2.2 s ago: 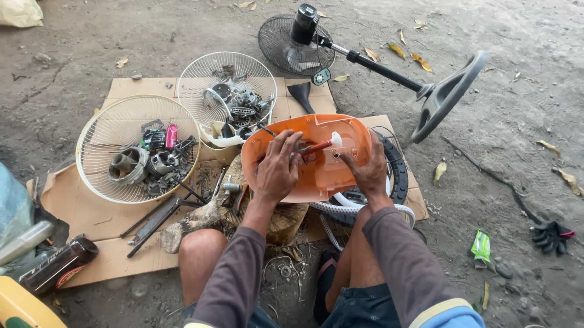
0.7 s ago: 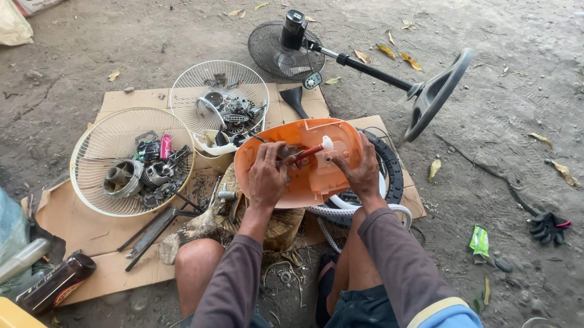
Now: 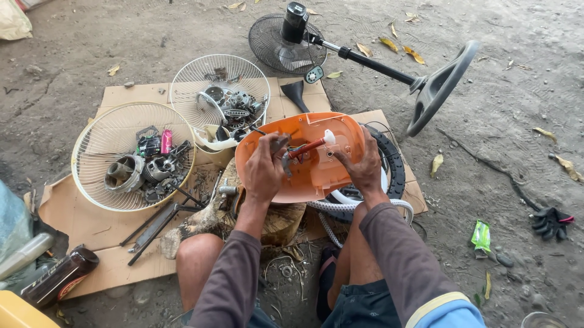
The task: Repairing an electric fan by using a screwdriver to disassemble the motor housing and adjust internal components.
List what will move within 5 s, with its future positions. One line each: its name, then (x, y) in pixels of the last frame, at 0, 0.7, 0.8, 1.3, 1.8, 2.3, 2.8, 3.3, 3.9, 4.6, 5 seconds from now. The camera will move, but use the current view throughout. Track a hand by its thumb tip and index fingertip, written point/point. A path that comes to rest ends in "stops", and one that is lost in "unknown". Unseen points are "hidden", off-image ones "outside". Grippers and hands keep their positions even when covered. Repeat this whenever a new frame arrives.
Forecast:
short dark-handled screwdriver: (280, 144) (287, 145) (288, 145) (289, 145) (289, 144) (286, 144) (281, 140) (277, 139) (288, 162) (300, 164) (306, 166)
left hand: (286, 147)/(279, 138) (292, 149)/(286, 138) (293, 149)/(287, 137) (292, 148)/(289, 136) (295, 147)/(287, 136) (293, 146)/(286, 132) (287, 143)/(280, 131) (280, 141)/(273, 130) (295, 169)/(288, 151) (306, 169)/(304, 159) (311, 168)/(309, 159)

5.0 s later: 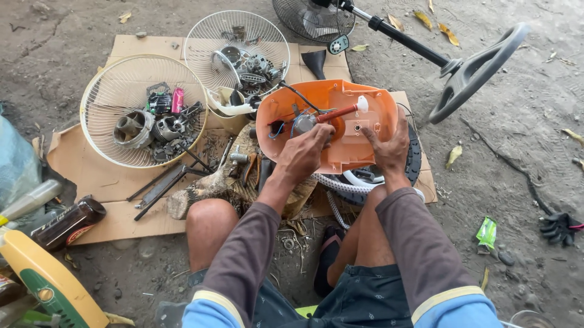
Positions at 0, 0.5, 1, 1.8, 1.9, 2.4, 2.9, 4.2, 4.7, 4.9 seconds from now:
left hand: (331, 142)/(331, 133) (334, 144)/(333, 134) (316, 143)/(330, 138) (331, 147)/(320, 134) (336, 147)/(322, 134) (327, 138)/(337, 128) (330, 139)/(335, 127) (335, 141)/(325, 131) (324, 138)/(339, 132) (323, 139)/(338, 129)

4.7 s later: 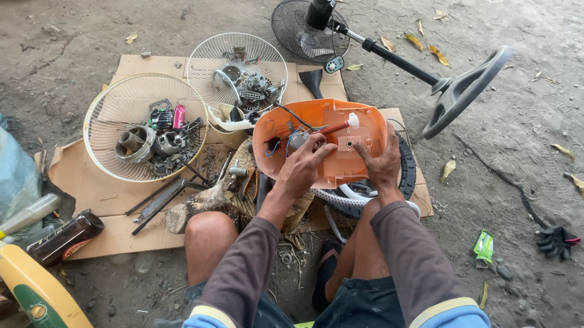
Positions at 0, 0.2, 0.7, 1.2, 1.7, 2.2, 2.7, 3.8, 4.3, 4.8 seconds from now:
left hand: (320, 154)/(334, 148) (319, 154)/(333, 145) (327, 156)/(330, 147) (330, 156)/(321, 144) (325, 155)/(325, 146) (326, 157)/(336, 149) (327, 157)/(330, 150) (327, 157)/(325, 145) (323, 154)/(332, 148) (323, 154)/(334, 145)

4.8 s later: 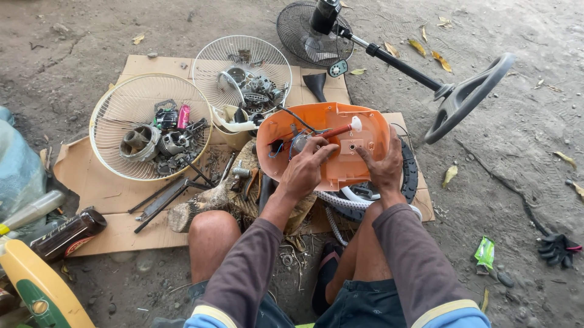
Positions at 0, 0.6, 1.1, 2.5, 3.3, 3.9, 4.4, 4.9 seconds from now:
left hand: (326, 156)/(337, 147) (334, 162)/(336, 151) (333, 158)/(332, 150) (332, 159)/(321, 148) (334, 159)/(331, 149) (329, 160)/(339, 145) (334, 158)/(333, 149) (333, 161)/(330, 145)

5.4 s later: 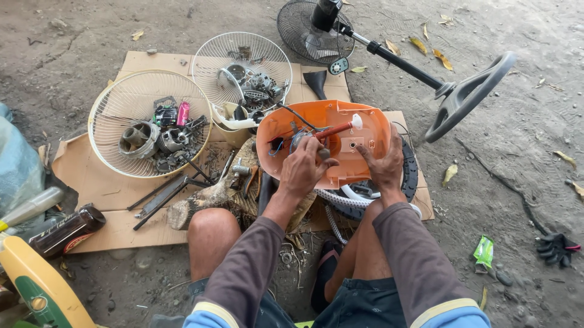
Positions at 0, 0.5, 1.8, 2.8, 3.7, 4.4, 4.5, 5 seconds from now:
left hand: (335, 160)/(322, 147) (331, 156)/(337, 140) (340, 164)/(332, 149) (326, 154)/(335, 143) (333, 168)/(333, 154) (332, 162)/(323, 149) (332, 161)/(320, 148) (331, 160)/(334, 144)

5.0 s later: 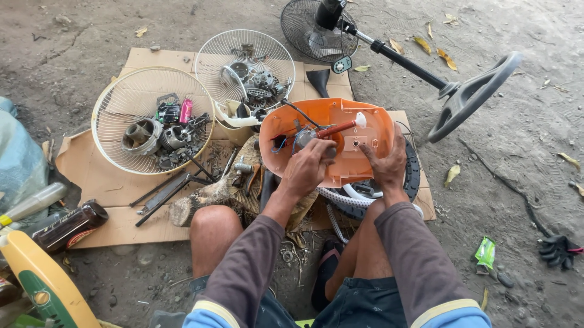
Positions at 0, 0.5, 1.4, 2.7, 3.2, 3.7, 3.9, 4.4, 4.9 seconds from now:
left hand: (334, 159)/(337, 143) (337, 160)/(332, 147) (329, 159)/(330, 145) (334, 157)/(326, 148) (330, 158)/(322, 143) (327, 157)/(326, 143) (331, 155)/(321, 157) (324, 157)/(315, 144) (328, 154)/(318, 155)

